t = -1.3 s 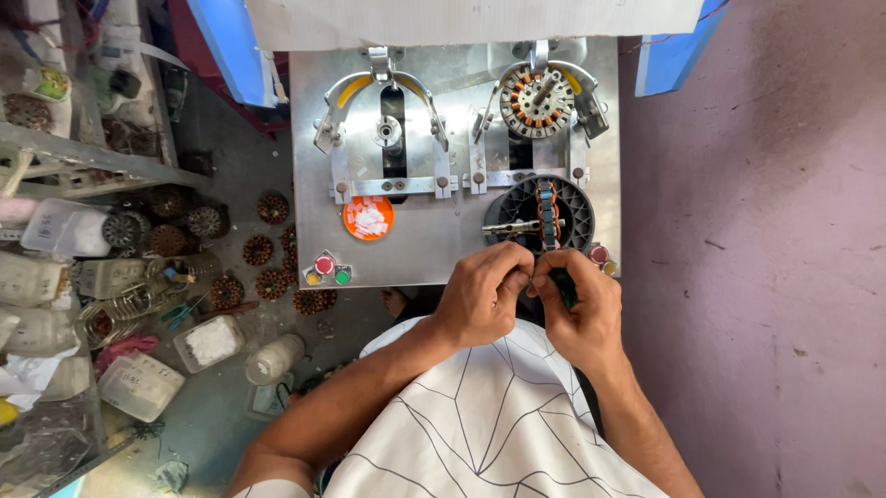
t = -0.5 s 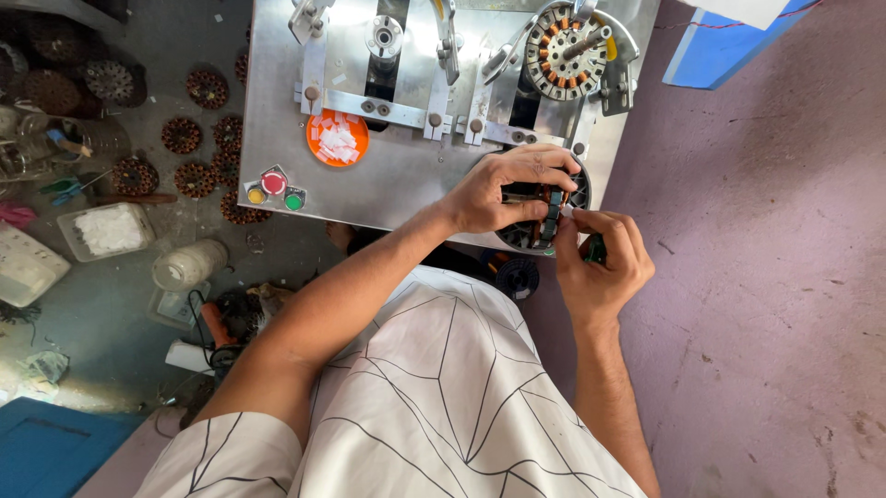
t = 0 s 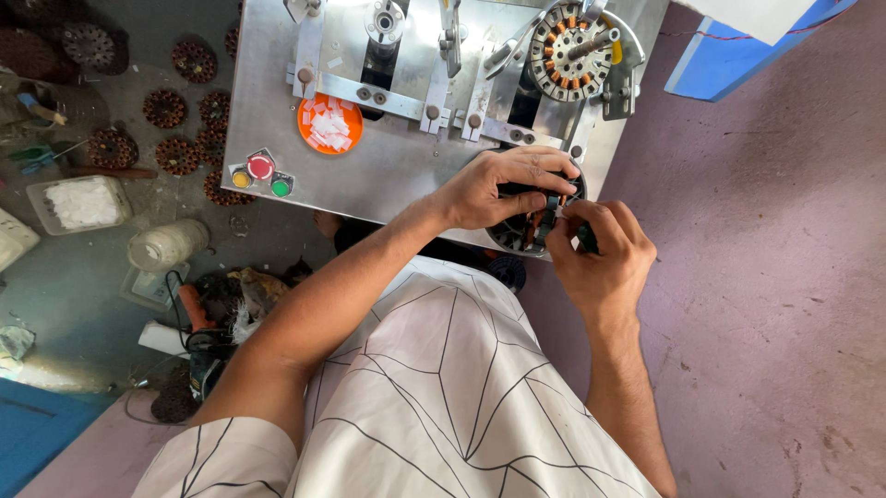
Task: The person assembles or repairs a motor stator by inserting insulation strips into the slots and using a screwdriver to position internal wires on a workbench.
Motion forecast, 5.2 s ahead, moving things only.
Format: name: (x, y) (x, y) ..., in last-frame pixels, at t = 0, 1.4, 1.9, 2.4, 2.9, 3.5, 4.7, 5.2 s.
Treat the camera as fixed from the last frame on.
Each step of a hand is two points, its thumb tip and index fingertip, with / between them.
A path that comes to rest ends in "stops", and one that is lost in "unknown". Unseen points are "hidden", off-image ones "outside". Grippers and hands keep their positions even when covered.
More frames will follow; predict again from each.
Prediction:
copper-wound stator with shaft: (548, 214) (559, 229) (557, 216) (554, 220) (556, 219) (567, 198) stops
green-handled screwdriver: (586, 238) (658, 256) (619, 281) (655, 250) (616, 247) (655, 274) (577, 237) (599, 246)
small white insulation strip: hidden hidden hidden hidden hidden hidden (526, 209) (567, 227)
left hand: (550, 210)/(571, 192) (558, 272)/(608, 180) (546, 231)/(578, 203) (547, 221)/(575, 200) (540, 208)/(558, 185) (355, 134)/(353, 128) (504, 220)/(513, 199) (561, 233)/(560, 222)
right hand: (566, 219)/(571, 210) (663, 246)/(688, 241) (589, 252)/(648, 285) (614, 232)/(686, 244) (587, 224)/(643, 232) (611, 255)/(684, 278) (530, 240)/(541, 206) (576, 230)/(582, 224)

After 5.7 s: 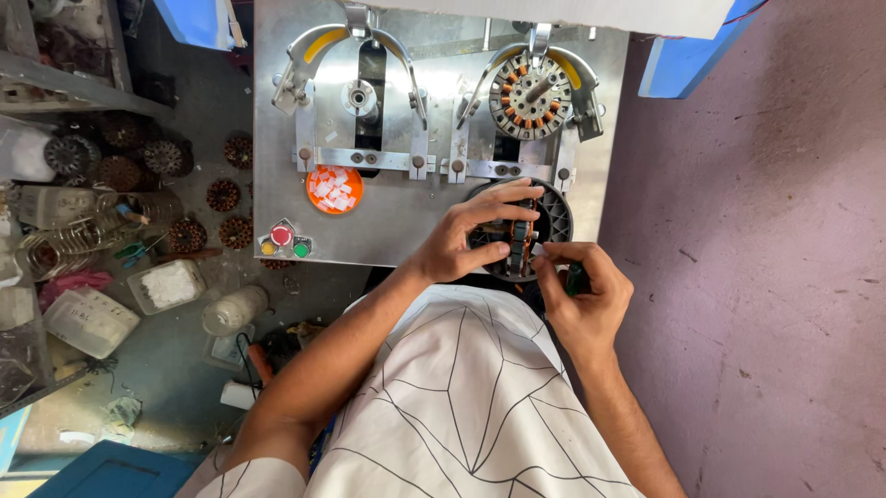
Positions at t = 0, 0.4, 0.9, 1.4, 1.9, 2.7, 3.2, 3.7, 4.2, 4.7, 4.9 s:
copper-wound stator with shaft: (521, 235) (514, 236) (512, 236) (509, 241) (502, 242) (525, 234) (522, 236) (514, 240) (529, 236) stops
green-handled screwdriver: (576, 279) (555, 280) (540, 273) (557, 238) (568, 234) (598, 299) (578, 262) (587, 236) (632, 281) (581, 286) (554, 293)
small white insulation strip: (537, 250) (520, 247) (517, 243) hidden hidden hidden hidden hidden hidden hidden hidden
left hand: (509, 253)/(535, 220) (510, 251)/(533, 227) (508, 252)/(529, 227) (506, 244)/(526, 227) (496, 258)/(521, 221) (514, 263)/(549, 222) (512, 257)/(540, 226) (518, 245)/(538, 224) (348, 191)/(342, 182) (347, 192)/(343, 190) (351, 192)/(346, 188)
right hand: (544, 255)/(549, 249) (528, 253)/(533, 251) (522, 248)/(527, 244) (518, 251)/(520, 241) (524, 242)/(529, 235) (564, 275)/(628, 297) (550, 258)/(599, 252) (558, 241)/(603, 225) (592, 263)/(656, 282) (543, 271)/(600, 269) (535, 275)/(567, 247)

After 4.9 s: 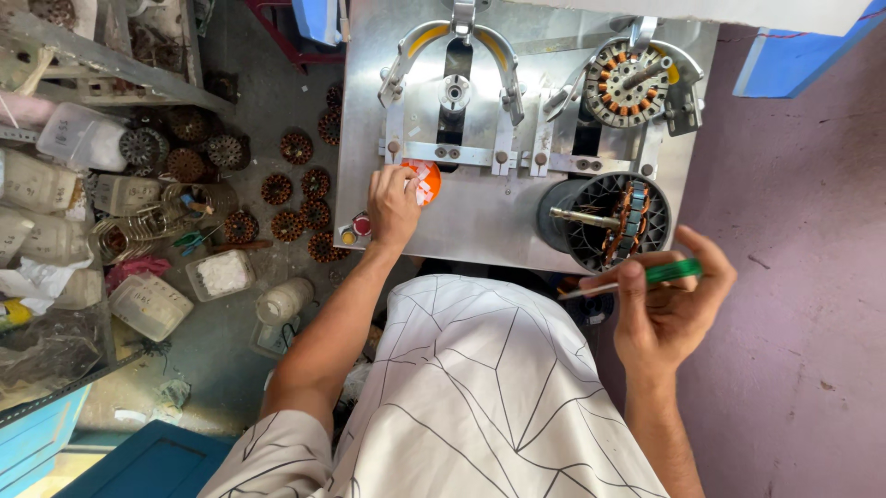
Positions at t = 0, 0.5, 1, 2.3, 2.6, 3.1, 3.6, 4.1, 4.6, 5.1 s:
copper-wound stator with shaft: (631, 221) (631, 221) (609, 218) (598, 238) (597, 238) (598, 237) (613, 227) (620, 226) (616, 235) (616, 236)
green-handled screwdriver: (651, 277) (636, 283) (655, 280) (645, 253) (665, 250) (657, 250) (702, 278) (699, 296) (673, 310) (669, 272)
small white insulation strip: (413, 181) (593, 255) (622, 249) hidden (609, 245) hidden hidden hidden hidden hidden
left hand: (419, 178)/(415, 175) (584, 257)/(586, 246) (593, 247)/(603, 216) (598, 241)/(620, 228) (586, 254)/(619, 224) (590, 256)/(625, 214) (609, 283)/(646, 173) (602, 269)/(654, 209) (598, 256)/(634, 230) (597, 253)/(633, 228)
right hand: (629, 258)/(668, 231) (599, 260)/(609, 252) (627, 253)/(633, 249) (612, 248)/(617, 237) (616, 245)/(619, 237) (614, 244)/(624, 228) (674, 265)/(744, 273) (665, 266)/(738, 300) (643, 285)/(706, 321) (639, 260)/(700, 271)

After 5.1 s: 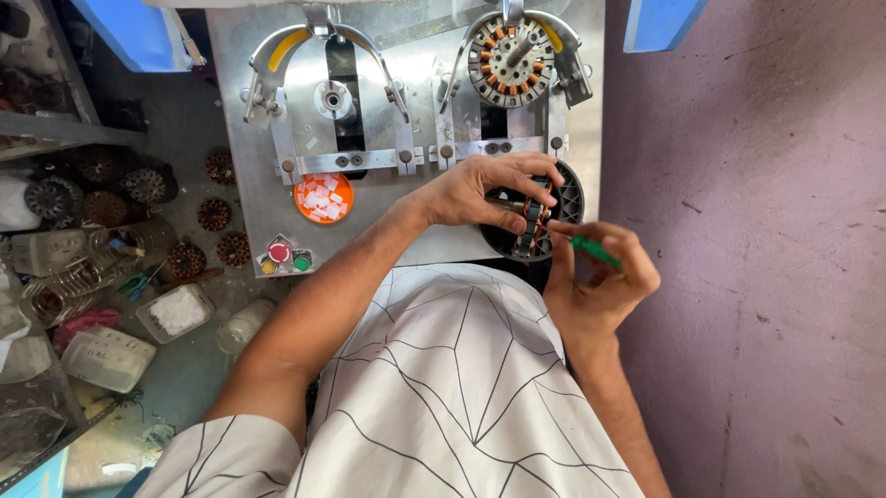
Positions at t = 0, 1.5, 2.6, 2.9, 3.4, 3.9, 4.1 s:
copper-wound stator with shaft: (534, 217) (536, 198) (536, 198) (536, 198) (535, 207) stops
green-handled screwdriver: (586, 246) (626, 262) (552, 259) (578, 252) (577, 248) (569, 246) (559, 241)
small white insulation strip: hidden hidden (506, 229) (540, 245) (549, 214) (547, 211) (541, 211)
left hand: (520, 238)/(551, 206) (350, 189)/(348, 187) (497, 233)/(497, 220) (532, 240)/(535, 235) (531, 218)/(553, 192) (532, 220)/(550, 192) (532, 207)/(553, 193)
right hand: (559, 237)/(610, 241) (587, 255)/(644, 259) (503, 232)/(513, 223) (546, 238)/(548, 233) (553, 219)/(561, 214) (548, 215)/(556, 214) (546, 214)/(549, 212)

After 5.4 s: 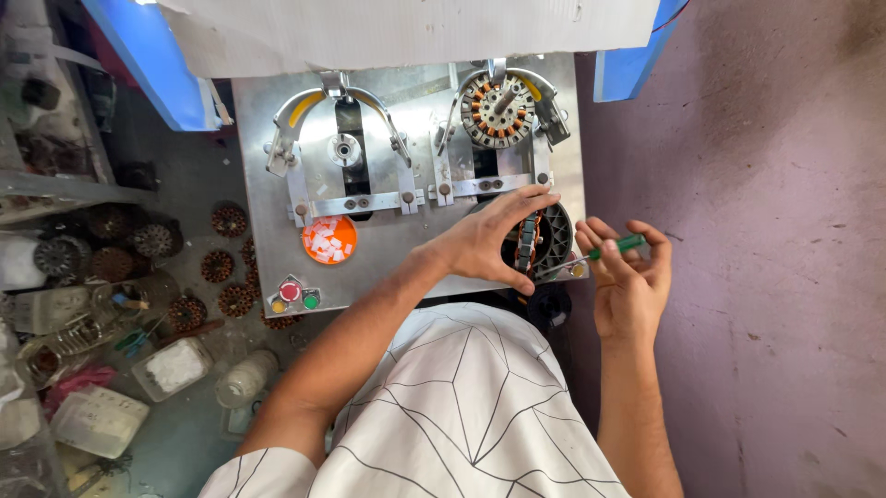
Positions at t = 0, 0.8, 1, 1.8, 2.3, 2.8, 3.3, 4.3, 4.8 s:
green-handled screwdriver: (606, 249) (576, 290) (571, 245) (588, 227) (615, 237) (619, 236) (603, 250) (573, 275) (556, 276)
small white insulation strip: hidden hidden hidden hidden hidden (306, 239) (488, 264) (536, 250) (528, 248)
left hand: (528, 295)/(554, 198) (522, 250)/(542, 224) (521, 252)/(542, 225) (526, 242)/(542, 217) (305, 246)/(294, 242) (313, 239)/(302, 235) (479, 267)/(482, 258) (503, 252)/(519, 220) (514, 259)/(529, 231)
right hand: (609, 240)/(634, 222) (556, 269)/(596, 311) (559, 251)/(601, 249) (553, 229)/(599, 205) (573, 237)/(635, 233) (590, 232)/(635, 212) (496, 268)/(495, 260) (545, 255)/(548, 248) (533, 254)/(539, 251)

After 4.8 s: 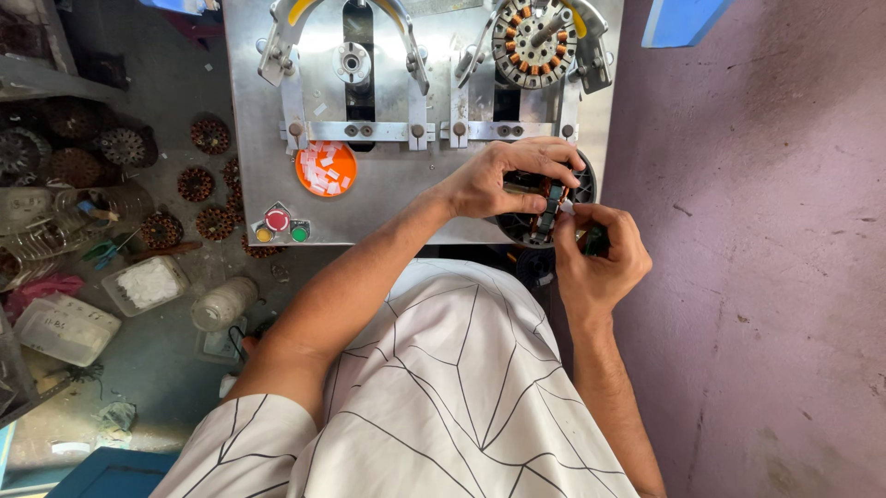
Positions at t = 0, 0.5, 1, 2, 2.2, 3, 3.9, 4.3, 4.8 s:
copper-wound stator with shaft: (552, 202) (552, 203) (552, 203) (558, 204) (556, 198) (569, 201) (527, 203) stops
green-handled screwdriver: (592, 241) (587, 225) (613, 209) (608, 212) (640, 213) (611, 240) (608, 203) (612, 204) (605, 217)
left hand: (548, 217)/(571, 187) (553, 201)/(576, 185) (544, 218)/(572, 182) (549, 250)/(598, 144) (548, 251)/(582, 140) (545, 202)/(572, 175) (500, 176)/(499, 154) (283, 157)/(260, 155) (294, 165)/(302, 156)
right hand: (570, 213)/(578, 211) (570, 211)/(574, 202) (573, 206)/(577, 198) (570, 200)/(590, 185) (637, 207)/(666, 186) (584, 216)/(637, 235) (576, 201)/(604, 184) (578, 204)/(639, 187) (570, 215)/(630, 203)

